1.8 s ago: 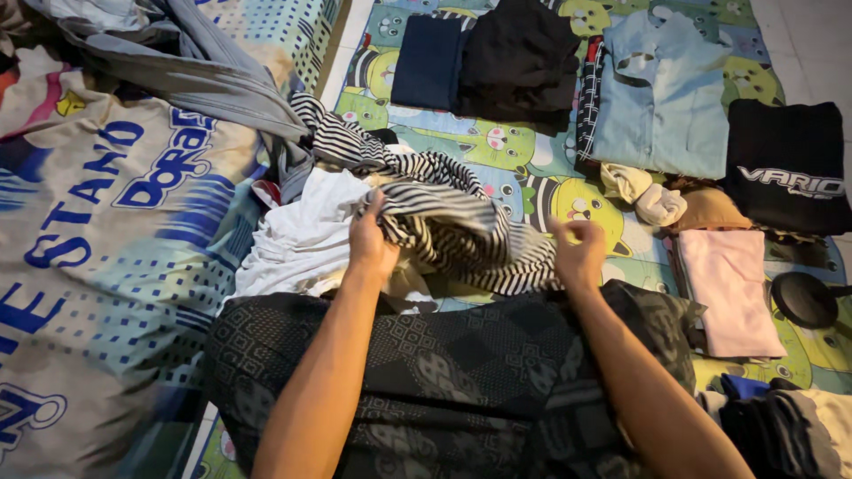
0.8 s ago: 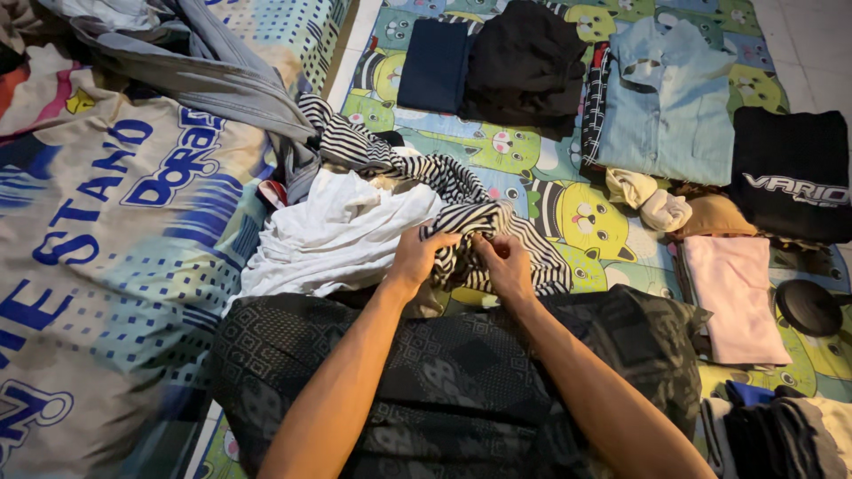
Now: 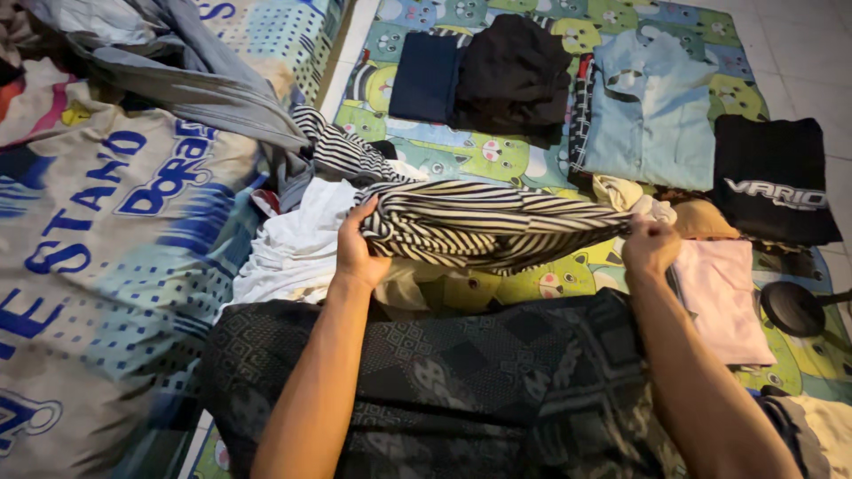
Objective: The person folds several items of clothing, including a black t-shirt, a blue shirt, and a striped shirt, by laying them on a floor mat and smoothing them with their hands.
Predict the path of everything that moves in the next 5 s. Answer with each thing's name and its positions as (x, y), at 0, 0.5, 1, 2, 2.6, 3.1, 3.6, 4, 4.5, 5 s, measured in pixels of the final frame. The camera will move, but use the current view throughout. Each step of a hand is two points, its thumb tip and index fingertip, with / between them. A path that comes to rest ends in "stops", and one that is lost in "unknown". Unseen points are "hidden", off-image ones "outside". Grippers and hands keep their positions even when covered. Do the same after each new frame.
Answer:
black-and-white striped shirt: (473, 224) (452, 227) (466, 230) (450, 240) (506, 252) (465, 252) stops
left hand: (373, 199)/(383, 194) (388, 212)/(419, 207) (463, 267)/(434, 218) (471, 288)/(476, 281) (436, 249)/(454, 253) (450, 249)/(430, 224) (470, 248)/(474, 266) (467, 247)/(468, 265) (416, 218)/(451, 218) (447, 240)/(458, 221)
right hand: (640, 217)/(643, 230) (499, 258)/(500, 247) (505, 216)/(495, 212) (488, 240)/(488, 228) (635, 193)/(635, 188) (582, 199)/(535, 197) (550, 196)/(472, 184) (544, 196)/(464, 185) (429, 270)/(426, 216) (430, 291)/(423, 227)

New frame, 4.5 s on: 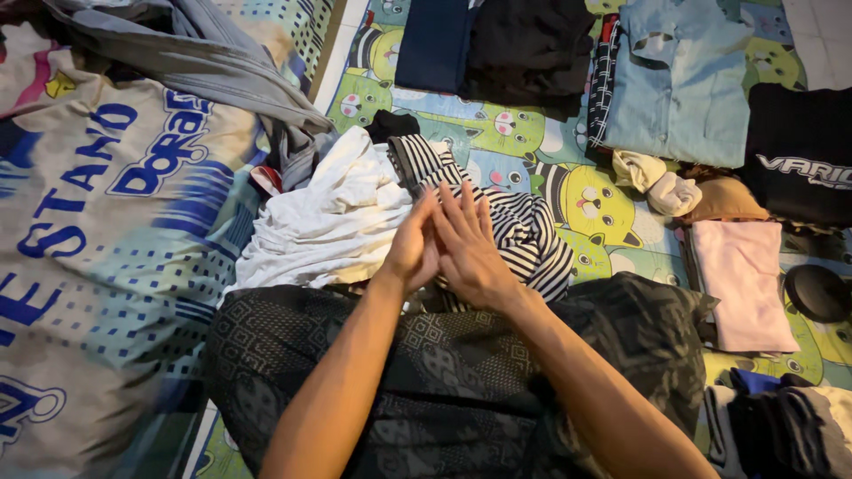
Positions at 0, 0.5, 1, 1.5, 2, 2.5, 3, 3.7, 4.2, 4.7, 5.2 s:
black-and-white striped shirt: (506, 237) (506, 237) (506, 237) (506, 237) (475, 236) (471, 229) (453, 234) (484, 206) (483, 222) (463, 224) (482, 223)
left hand: (427, 197)/(463, 198) (460, 222)/(471, 201) (465, 226)/(476, 206) (390, 193)/(393, 211) (411, 201)/(411, 217) (463, 239)/(441, 218) (430, 208)/(426, 210) (392, 195)/(370, 182) (451, 231)/(448, 218) (429, 198)/(433, 202) (462, 218)/(458, 199)
right hand: (440, 253)/(437, 196) (440, 275)/(434, 208) (440, 278)/(436, 210) (468, 239)/(471, 222) (500, 244)/(521, 233) (499, 194)/(498, 198) (478, 234)/(526, 203) (600, 172)/(600, 155) (546, 171)/(540, 159) (474, 243)/(479, 239) (499, 220)/(500, 203)

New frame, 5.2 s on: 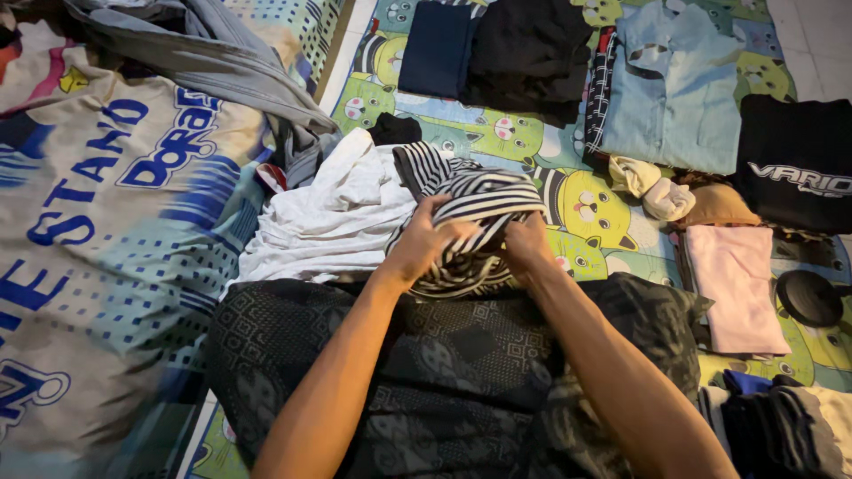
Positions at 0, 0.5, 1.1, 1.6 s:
black-and-white striped shirt: (473, 220) (456, 207) (475, 240) (465, 237)
left hand: (458, 220)/(454, 201) (349, 158)/(351, 148) (391, 201)/(383, 201) (396, 190)/(414, 183)
right hand: (494, 222)/(495, 206) (576, 197)/(577, 180) (636, 208)/(630, 201) (475, 234)/(481, 247)

